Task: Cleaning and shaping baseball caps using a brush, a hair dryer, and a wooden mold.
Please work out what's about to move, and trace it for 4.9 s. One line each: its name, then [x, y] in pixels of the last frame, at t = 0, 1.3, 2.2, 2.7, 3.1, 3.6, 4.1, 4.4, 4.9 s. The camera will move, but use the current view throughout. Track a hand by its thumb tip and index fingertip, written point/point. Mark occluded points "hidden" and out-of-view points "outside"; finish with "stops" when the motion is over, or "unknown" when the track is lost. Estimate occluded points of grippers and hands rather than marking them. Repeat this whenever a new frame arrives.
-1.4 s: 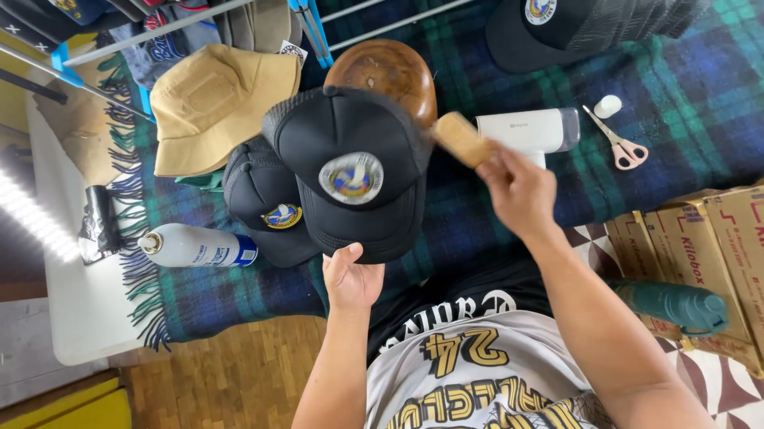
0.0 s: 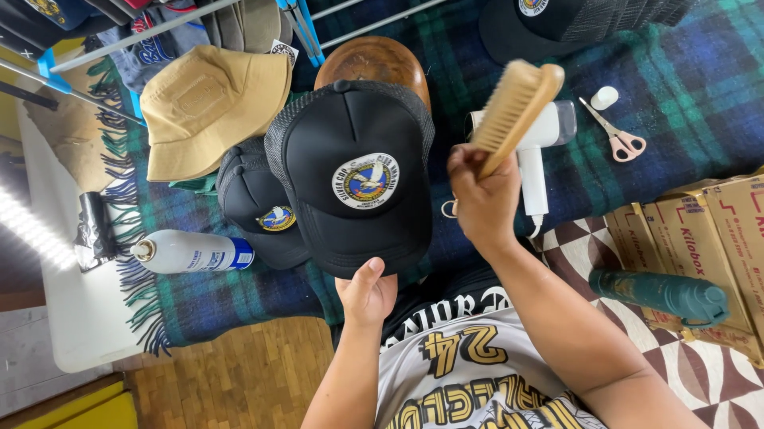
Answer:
black cap with round white patch: [358, 176] [363, 177] [368, 181] [389, 180] [367, 183] [370, 187] [370, 183] [370, 182] [377, 178]
wooden bristle brush: [504, 133] [516, 138] [452, 201] [507, 146] [497, 159] [487, 178] [477, 164] [485, 157] [504, 150]
left hand: [381, 259]/[364, 214] [377, 259]/[364, 217] [355, 262]/[347, 214] [332, 258]/[349, 205] [395, 257]/[384, 209] [419, 259]/[415, 229] [424, 259]/[421, 237] [422, 257]/[415, 229] [416, 249]/[402, 205]
right hand: [458, 156]/[477, 157] [477, 164]/[492, 158] [451, 213]/[478, 203] [449, 187]/[484, 164] [449, 182]/[486, 178] [431, 201]/[455, 192] [433, 192]/[452, 185] [441, 181]/[459, 180] [448, 188]/[473, 180]

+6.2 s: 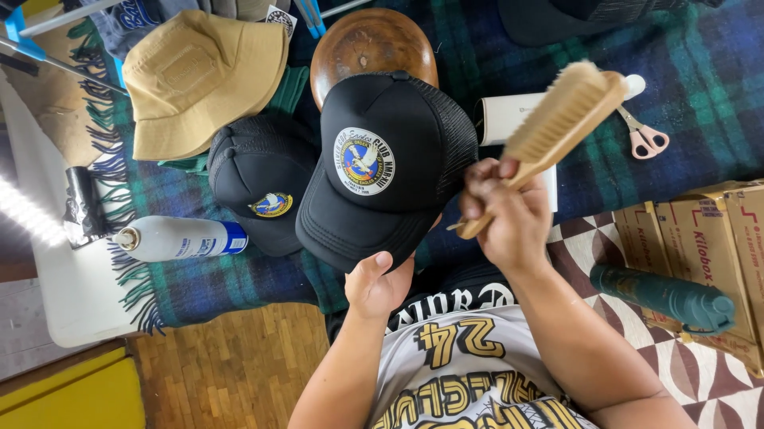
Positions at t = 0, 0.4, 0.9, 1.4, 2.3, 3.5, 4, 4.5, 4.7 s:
black cap with round white patch: [380, 169] [368, 168] [384, 166] [384, 153] [422, 134] outside outside outside outside
wooden bristle brush: [549, 143] [617, 123] [496, 158] [425, 283] [614, 141] [586, 148] stops
left hand: [398, 258]/[394, 194] [355, 258]/[351, 189] [386, 250]/[398, 199] [327, 247]/[381, 190] [385, 218]/[383, 183] [402, 206]/[391, 194] stops
right hand: [481, 184]/[506, 171] [612, 145]/[606, 125] [512, 177]/[517, 147] [447, 293]/[429, 266] [595, 181]/[619, 145] outside outside outside outside

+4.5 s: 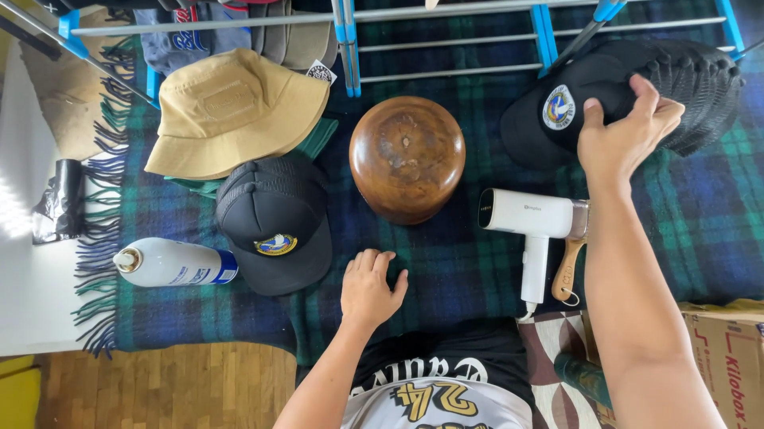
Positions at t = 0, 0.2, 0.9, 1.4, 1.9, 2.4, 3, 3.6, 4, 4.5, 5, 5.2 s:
black cap with yellow-blue patch: [275, 225] [275, 225] [275, 225] [271, 228] [331, 247] [364, 319] [405, 284] [436, 258] [433, 260] [430, 265] stops
left hand: [403, 270]/[392, 256] [402, 270]/[391, 255] [335, 297]/[301, 288] [288, 274]/[279, 272] [349, 322]/[326, 287] [361, 274]/[331, 280] [359, 282]/[353, 262] [437, 333]/[415, 321] [429, 307]/[426, 300] [425, 311]/[416, 306] [430, 314]/[411, 313] [435, 314]/[411, 315]
right hand: [593, 104]/[634, 81] [594, 96]/[625, 73] [420, 285]/[422, 277] [417, 285]/[420, 277] [394, 331]/[399, 297] [438, 352]/[421, 327] [441, 308]/[465, 288] [461, 262]/[450, 278] [462, 269]/[448, 280] [459, 276]/[443, 286] [455, 282]/[439, 291] [438, 308]/[444, 288]

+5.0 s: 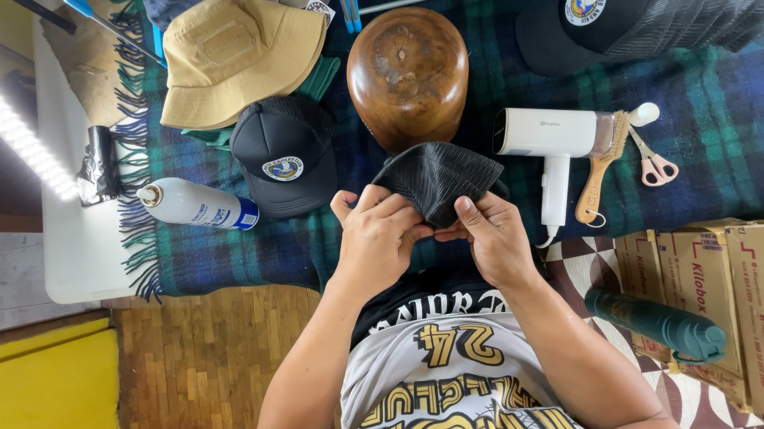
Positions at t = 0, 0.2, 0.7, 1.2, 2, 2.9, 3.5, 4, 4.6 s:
black cap with yellow-blue patch: [437, 182] [435, 181] [443, 175] [448, 166] [503, 43] [409, 83] [408, 94] stops
left hand: [436, 224]/[418, 227] [440, 223]/[419, 228] [448, 227]/[428, 235] [453, 214]/[434, 228] [396, 147]/[325, 94] [313, 48]/[325, 7] [318, 63]/[359, 36] [325, 53]/[357, 38] [337, 82]/[351, 59]
right hand: [463, 196]/[448, 208] [447, 223]/[453, 205] [439, 216]/[445, 215] [453, 201]/[453, 202] [527, 120]/[543, 93] [466, 52]/outside [464, 61]/[458, 19] [456, 61]/[466, 26] [447, 138]/[477, 98]

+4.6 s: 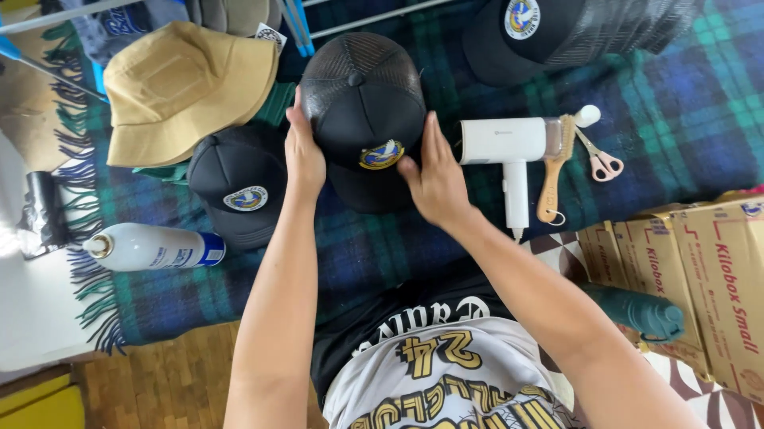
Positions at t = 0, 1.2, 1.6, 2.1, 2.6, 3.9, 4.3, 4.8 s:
wooden bristle brush: [556, 164] [426, 197] [428, 194] [403, 217] [335, 182] [393, 217] [417, 225] [442, 210]
left hand: [289, 111]/[302, 87] [389, 215]/[316, 170] [389, 215]/[316, 170] [388, 218]/[330, 172] [380, 216]/[337, 174] [327, 206]/[328, 177] [340, 180]/[311, 161] [328, 163]/[320, 156]
right hand: [405, 156]/[429, 115] [424, 206]/[442, 208] [427, 209]/[440, 218] [405, 234]/[426, 234] [360, 205]/[337, 187] [404, 239]/[409, 237] [435, 242]/[425, 230] [448, 233]/[450, 204]

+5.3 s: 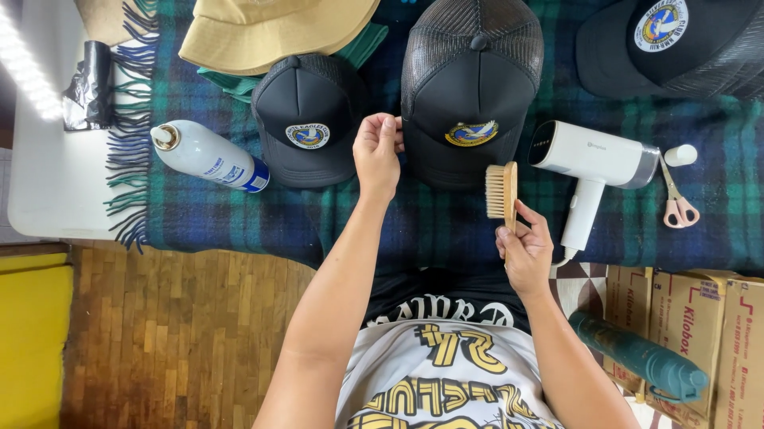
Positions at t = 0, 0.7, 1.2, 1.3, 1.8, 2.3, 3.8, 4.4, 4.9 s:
wooden bristle brush: [506, 203] [507, 202] [507, 201] [506, 201] [506, 201] [505, 201] [419, 144] [538, 184] [511, 189]
left hand: [388, 119]/[395, 117] [397, 110]/[402, 115] [401, 120]/[402, 118] [396, 119]/[401, 118] [409, 125]/[399, 112] [397, 118]/[401, 121] [374, 155]/[396, 137] [408, 171]/[405, 146] [413, 171]/[406, 146]
right hand: [503, 228]/[517, 201] [503, 228]/[517, 200] [503, 227]/[517, 199] [502, 227]/[516, 199] [502, 228]/[517, 200] [502, 227]/[517, 199] [433, 165]/[421, 147] [543, 210]/[550, 186] [513, 213]/[519, 191]

